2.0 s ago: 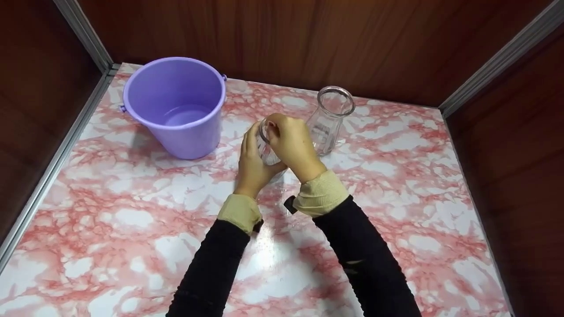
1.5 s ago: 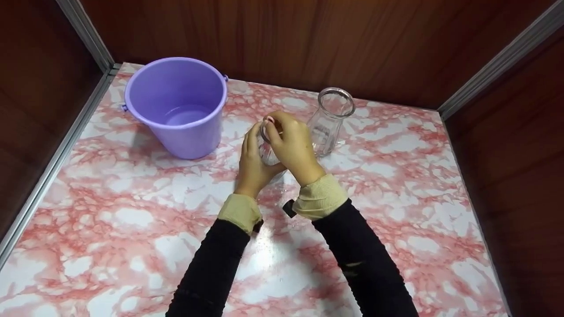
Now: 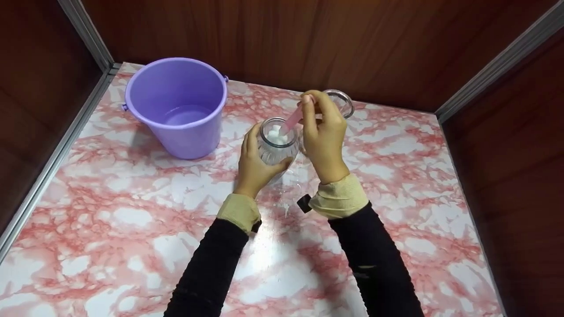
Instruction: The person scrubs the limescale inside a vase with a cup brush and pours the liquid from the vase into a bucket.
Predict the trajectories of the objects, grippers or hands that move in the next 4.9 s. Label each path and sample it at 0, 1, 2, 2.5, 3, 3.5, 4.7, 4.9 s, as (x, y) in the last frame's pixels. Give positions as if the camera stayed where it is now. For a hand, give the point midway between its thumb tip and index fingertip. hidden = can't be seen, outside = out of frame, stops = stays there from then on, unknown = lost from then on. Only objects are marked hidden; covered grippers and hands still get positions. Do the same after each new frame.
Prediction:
pink-handled sponge cup brush: (287, 126) (307, 119) (310, 120) (318, 119) (330, 114) (341, 114) (360, 151) (361, 158)
right hand: (309, 96) (347, 89) (360, 96) (375, 97) (388, 100) (398, 108) (400, 154) (400, 163)

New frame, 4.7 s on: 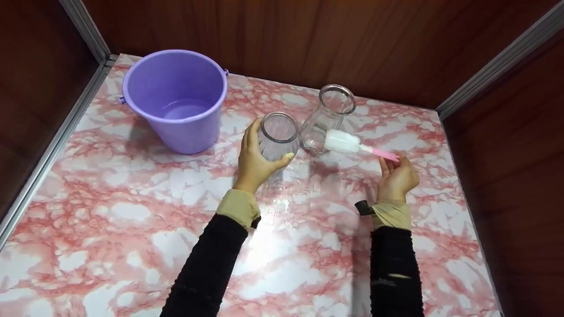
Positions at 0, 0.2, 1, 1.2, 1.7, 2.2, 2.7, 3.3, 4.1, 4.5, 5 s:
pink-handled sponge cup brush: (361, 147) (362, 155) (361, 167) (360, 168) stops
right hand: (402, 151) (402, 160) (401, 172) (401, 172) (402, 172) (400, 174) (396, 178) (392, 180) (372, 166) (341, 154) (304, 154)

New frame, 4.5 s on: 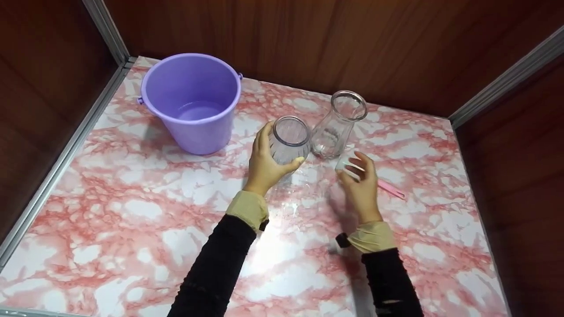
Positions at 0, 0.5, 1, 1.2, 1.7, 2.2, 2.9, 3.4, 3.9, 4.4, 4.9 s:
ribbed gray glass vase: (290, 148) (290, 148) (290, 148) (289, 148) (289, 148) (288, 149) (280, 147) (276, 138) (270, 129) (266, 121) (264, 116)
left hand: (292, 137) (291, 137) (291, 137) (291, 137) (291, 137) (290, 143) (281, 144) (277, 135) (269, 122) (266, 116) (260, 109)
right hand: (351, 160) (314, 158) (297, 159) (295, 157) (291, 157) (293, 157) (289, 157) (294, 152) (301, 146) (304, 142) (309, 137)

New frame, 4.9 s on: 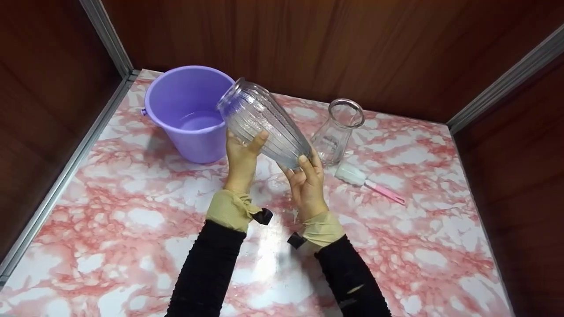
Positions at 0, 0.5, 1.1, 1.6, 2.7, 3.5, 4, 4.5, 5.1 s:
ribbed gray glass vase: (264, 125) (258, 120) (253, 115) (251, 112) (248, 109) (241, 106) (235, 105) (237, 106) (244, 113)
left hand: (259, 118) (251, 113) (242, 111) (245, 110) (240, 105) (227, 107) (220, 107) (222, 108) (234, 110)
right hand: (308, 145) (306, 137) (305, 129) (304, 121) (298, 107) (281, 96) (264, 93) (270, 97) (288, 117)

